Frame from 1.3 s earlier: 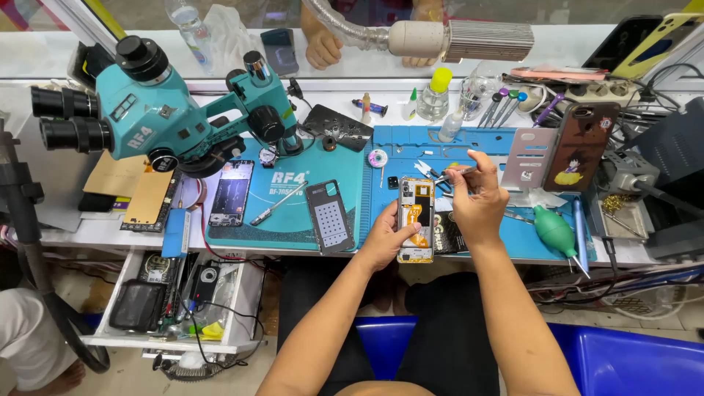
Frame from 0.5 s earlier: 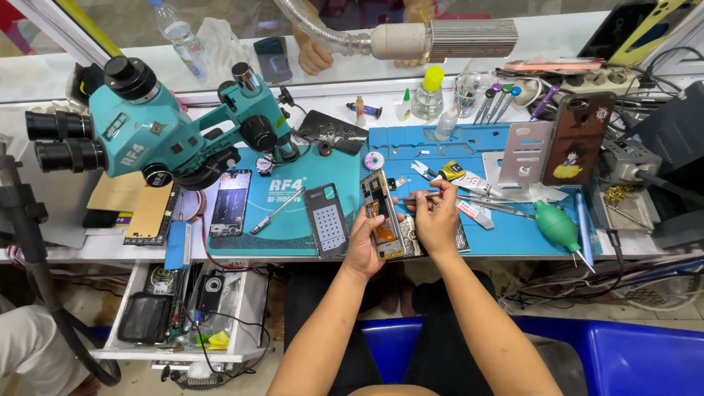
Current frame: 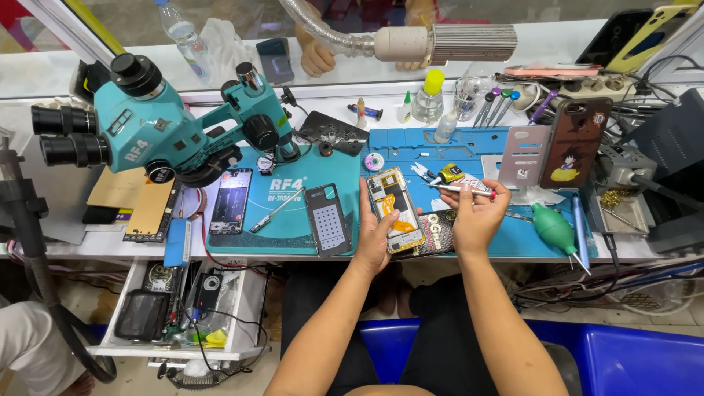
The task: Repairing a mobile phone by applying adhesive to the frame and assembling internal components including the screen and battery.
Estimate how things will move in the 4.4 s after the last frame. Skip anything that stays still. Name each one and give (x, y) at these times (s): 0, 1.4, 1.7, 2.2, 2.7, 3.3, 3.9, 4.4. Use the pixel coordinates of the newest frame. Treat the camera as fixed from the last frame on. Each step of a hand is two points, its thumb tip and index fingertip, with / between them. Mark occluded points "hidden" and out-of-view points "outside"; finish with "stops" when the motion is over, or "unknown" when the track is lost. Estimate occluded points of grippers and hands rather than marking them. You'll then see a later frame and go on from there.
opened phone with orange flex cable: (395, 210) (398, 205) (397, 206) (398, 205) (398, 207) (396, 207) (345, 192) (357, 199)
silver precision screwdriver with red cap: (462, 189) (439, 221) (440, 220) (436, 215) (432, 221) (458, 220) (433, 212) (447, 206)
left hand: (405, 212)/(365, 177) (386, 198)/(405, 188) (389, 199)/(405, 188) (408, 219)/(411, 195) (410, 220)/(416, 196) (401, 218)/(401, 194) (348, 199)/(340, 175) (358, 203)/(356, 184)
right hand: (469, 187)/(486, 181) (434, 226)/(443, 207) (428, 230)/(435, 209) (423, 228)/(418, 216) (425, 228)/(426, 208) (465, 213)/(479, 205) (433, 207)/(442, 209) (450, 200)/(461, 201)

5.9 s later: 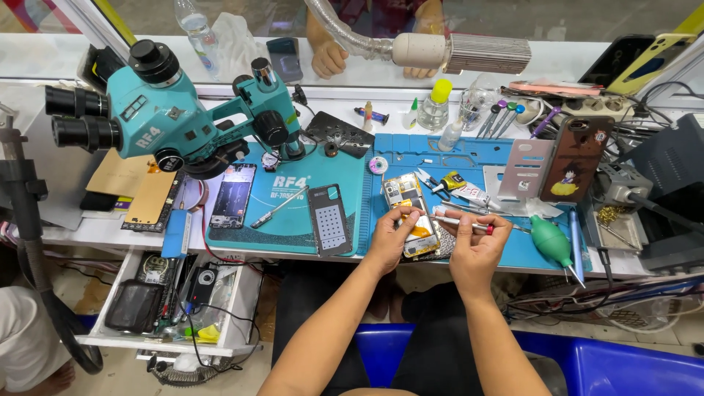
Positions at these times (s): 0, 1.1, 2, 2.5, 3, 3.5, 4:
silver precision screwdriver with red cap: (462, 223) (462, 217) (449, 228) (450, 229) stops
left hand: (423, 214)/(428, 214) (435, 226)/(437, 220) (412, 225)/(430, 207) stops
right hand: (468, 216)/(480, 220) (456, 211)/(474, 204) (446, 238)/(449, 212) (450, 233)/(450, 218) (447, 239)/(458, 226) (452, 240)/(462, 217) (448, 238)/(462, 218)

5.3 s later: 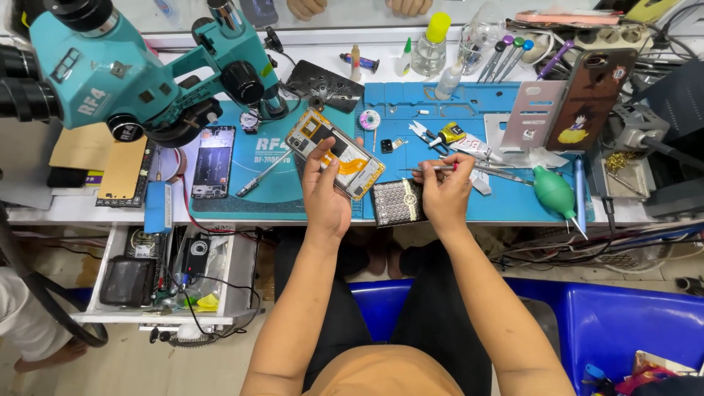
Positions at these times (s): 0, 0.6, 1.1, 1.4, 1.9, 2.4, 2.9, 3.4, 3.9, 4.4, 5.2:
opened phone with orange flex cable: (336, 155) (373, 165) (404, 176) (407, 178) (408, 177) (410, 175) (410, 173) stops
silver precision screwdriver with red cap: (433, 168) (463, 164) (463, 181) (459, 181) (456, 180) (460, 178) (450, 192) (429, 199) hidden hidden hidden
left hand: (336, 160)/(335, 139) (375, 167)/(379, 149) (414, 173)/(425, 170) (419, 176)/(425, 172) (415, 173)/(423, 177) (420, 178)/(423, 180) (398, 162)/(424, 158) (390, 160)/(418, 155) (392, 158)/(416, 154) (392, 158)/(415, 153) (393, 162)/(410, 153)
right hand: (427, 163)/(446, 162) (461, 156)/(483, 159) (454, 172)/(478, 178) (453, 172)/(476, 176) (449, 174)/(472, 176) (450, 171)/(476, 166) (432, 190)/(456, 176) (413, 201)/(427, 189) (411, 202)/(415, 175) (412, 199)/(415, 179) (406, 204)/(406, 185)

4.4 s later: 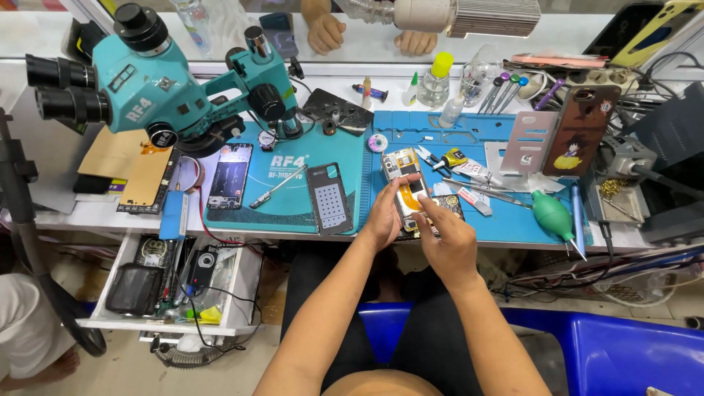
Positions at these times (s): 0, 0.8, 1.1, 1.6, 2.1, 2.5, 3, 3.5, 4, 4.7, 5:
opened phone with orange flex cable: (408, 190) (410, 192) (402, 191) (347, 157) (352, 176) (398, 182) (408, 188) (409, 188) (409, 189) (411, 192) (405, 187)
silver precision screwdriver with red cap: hidden hidden (469, 204) (455, 193) (419, 185) (481, 191) (465, 195) (461, 195) (462, 194) (460, 194) (450, 216)
left hand: (397, 178)/(419, 175) (398, 182)/(415, 175) (390, 182)/(406, 171) (334, 157)/(349, 137) (340, 175)/(353, 156) (395, 178)/(407, 166) (418, 188)/(424, 183) (416, 186)/(420, 187) (416, 188)/(420, 192) (422, 194)/(428, 194) (407, 185)/(426, 184)
right hand: (416, 215)/(419, 195) (410, 220)/(411, 201) (480, 202)/(495, 200) (458, 191)/(469, 192) (422, 180)/(433, 178) (494, 186)/(508, 189) (471, 188)/(485, 191) (466, 188)/(480, 190) (465, 188)/(480, 187) (457, 192)/(483, 167) (449, 215)/(466, 195)

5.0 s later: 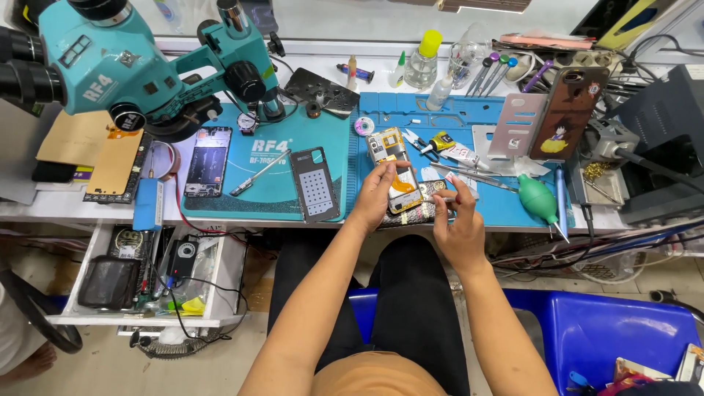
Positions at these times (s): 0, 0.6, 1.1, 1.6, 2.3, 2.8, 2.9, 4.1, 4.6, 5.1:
opened phone with orange flex cable: (394, 171) (395, 170) (396, 171) (393, 169) (395, 171) (362, 150) (355, 140) (397, 178) (385, 174) (412, 177)
silver precision screwdriver with red cap: (440, 199) (444, 197) (451, 197) (446, 195) (451, 195) (464, 196) (461, 194) (478, 178) (477, 182) (468, 184)
left hand: (396, 168)/(416, 167) (399, 167)/(417, 167) (401, 180)/(414, 167) (397, 183)/(413, 167) (398, 184)/(414, 169) (357, 156)/(353, 139) (351, 149)/(348, 131) (389, 173)/(391, 168) (379, 173)/(380, 170) (425, 178)/(430, 169)
right hand: (439, 199)/(456, 178) (440, 199)/(452, 179) (440, 193)/(451, 180) (436, 190)/(447, 178) (446, 195)/(459, 175) (471, 188)/(484, 183) (469, 187)/(482, 181) (493, 173)/(505, 181) (490, 175)/(500, 183) (480, 179)/(492, 186)

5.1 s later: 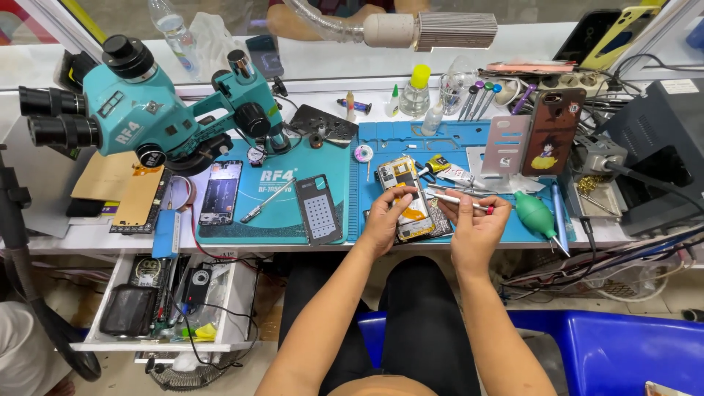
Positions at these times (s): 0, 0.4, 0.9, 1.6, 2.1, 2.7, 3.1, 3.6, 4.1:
silver precision screwdriver with red cap: (459, 202) (454, 206) (455, 207) (432, 222) (434, 228) hidden hidden hidden hidden
left hand: (417, 198)/(422, 190) (416, 197)/(421, 197) (418, 198)/(422, 200) (401, 194)/(412, 183) (402, 195)/(413, 184) (403, 195)/(413, 184) (404, 197)/(415, 183) (401, 193)/(412, 180) (402, 196)/(409, 178)
right hand: (470, 197)/(482, 203) (461, 199)/(473, 204) (460, 200)/(474, 205) (426, 223)/(434, 215) (428, 226)/(436, 218) (424, 233)/(422, 208) (420, 235)/(421, 217) (416, 236)/(417, 207) (412, 233)/(412, 211)

